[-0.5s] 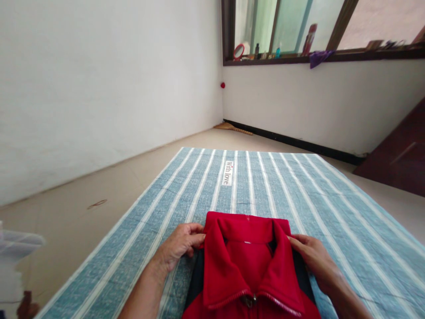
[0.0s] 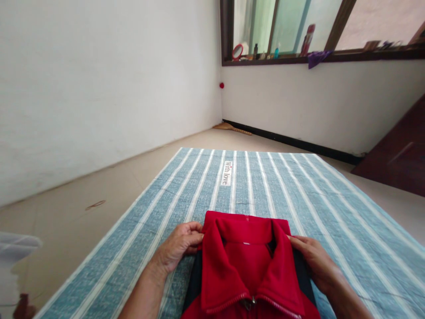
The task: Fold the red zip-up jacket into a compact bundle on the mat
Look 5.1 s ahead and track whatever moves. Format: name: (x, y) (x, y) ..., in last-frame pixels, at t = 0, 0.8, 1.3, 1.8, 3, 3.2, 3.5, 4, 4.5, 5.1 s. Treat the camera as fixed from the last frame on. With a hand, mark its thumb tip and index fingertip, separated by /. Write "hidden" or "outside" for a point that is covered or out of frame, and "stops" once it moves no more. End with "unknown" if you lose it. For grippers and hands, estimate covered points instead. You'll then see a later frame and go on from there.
right hand: (282, 237)/(282, 249) (281, 235)/(284, 249) (288, 242)/(282, 246) (291, 246)/(287, 245) (288, 242)/(291, 252) stops

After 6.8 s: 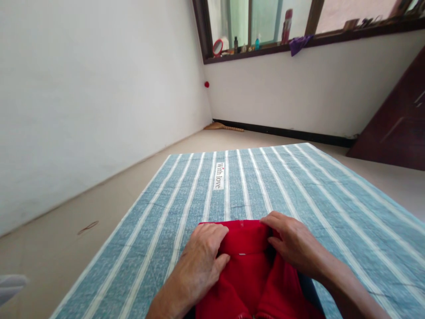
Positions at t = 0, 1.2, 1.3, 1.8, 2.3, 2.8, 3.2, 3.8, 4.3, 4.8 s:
left hand: (228, 257)/(233, 246) (221, 238)/(231, 239) (221, 237)/(231, 238) (222, 236)/(231, 236) (223, 234)/(229, 234) (222, 233)/(229, 236) (223, 242)/(227, 237) (225, 237)/(229, 237) (230, 238)/(235, 231) (245, 249)/(240, 242)
right hand: (278, 240)/(264, 236) (284, 234)/(272, 238) (283, 234)/(271, 238) (281, 233)/(265, 233) (265, 241)/(261, 242) (261, 234)/(262, 241) stops

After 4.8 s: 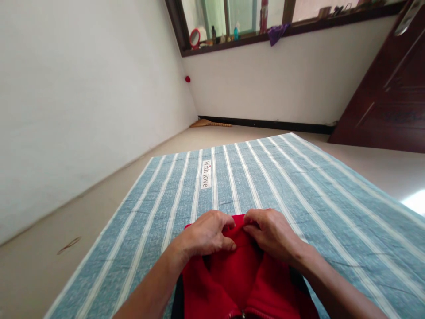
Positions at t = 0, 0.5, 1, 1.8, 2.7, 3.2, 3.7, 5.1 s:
left hand: (232, 248)/(227, 242) (234, 245)/(230, 243) (233, 244)/(230, 241) (231, 242)/(220, 236) (228, 235)/(224, 235) (242, 234)/(241, 234) (248, 233)/(251, 235) (255, 220)/(247, 231)

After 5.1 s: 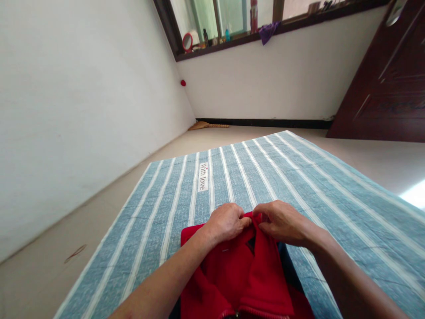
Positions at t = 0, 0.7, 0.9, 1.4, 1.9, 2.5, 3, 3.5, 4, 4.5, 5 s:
red zip-up jacket: (235, 291) (235, 293) (236, 294) (236, 297) (233, 299) (235, 306) (239, 318) (240, 310) (236, 316) (234, 317) (233, 305)
left hand: (250, 221)/(242, 232) (248, 219)/(240, 231) (248, 218)/(240, 231) (247, 219)/(240, 229) (221, 235)/(222, 236) (204, 241)/(205, 241) (184, 256)/(183, 253) (180, 290)/(182, 283) (184, 295)/(182, 290) (184, 290)/(183, 280) (184, 274)/(188, 249)
right hand: (267, 224)/(262, 228) (268, 227)/(262, 228) (267, 230)/(262, 230) (268, 240)/(261, 234) (270, 241)/(267, 237) (269, 241)/(258, 234) (266, 229)/(264, 224) (272, 243)/(274, 237) (272, 256)/(275, 253) (273, 268)/(267, 247) (270, 249)/(266, 232)

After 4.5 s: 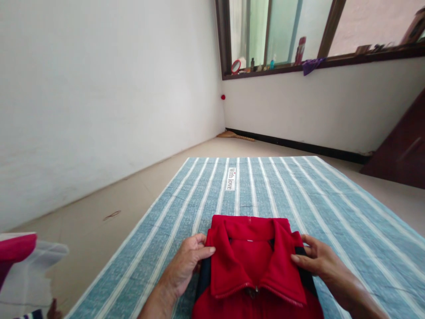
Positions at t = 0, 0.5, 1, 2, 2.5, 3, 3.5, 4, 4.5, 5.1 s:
red zip-up jacket: (253, 281) (252, 271) (253, 269) (256, 272) (254, 269) (254, 268) (255, 269) (257, 270) (260, 272) (260, 272)
left hand: (218, 249)/(215, 244) (220, 238)/(221, 224) (222, 234)/(221, 223) (255, 272)/(252, 241) (255, 274)/(252, 242) (252, 248)/(251, 234) (253, 238)/(252, 228) (255, 239)/(252, 234) stops
right hand: (292, 255)/(286, 243) (289, 243)/(286, 232) (287, 240)/(286, 232) (285, 238)/(287, 229) (273, 253)/(274, 233) (264, 258)/(267, 233) (259, 266)/(263, 236) (255, 286)/(265, 246) (253, 285)/(248, 270) (267, 280)/(265, 281)

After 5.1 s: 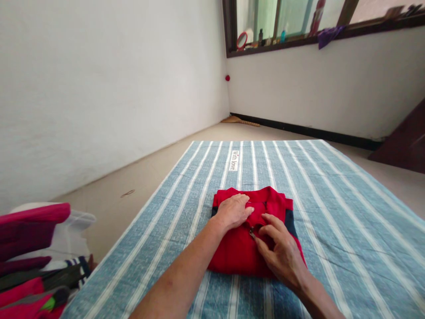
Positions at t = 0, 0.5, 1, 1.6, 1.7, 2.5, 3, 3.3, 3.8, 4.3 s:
right hand: (260, 238)/(258, 239) (259, 237)/(254, 238) (259, 235)/(254, 235) (259, 232)/(255, 235) (259, 231)/(255, 234) (257, 221)/(255, 226) (261, 239)/(259, 247) (258, 242)/(262, 246) (259, 241)/(258, 250) (262, 238)/(257, 239)

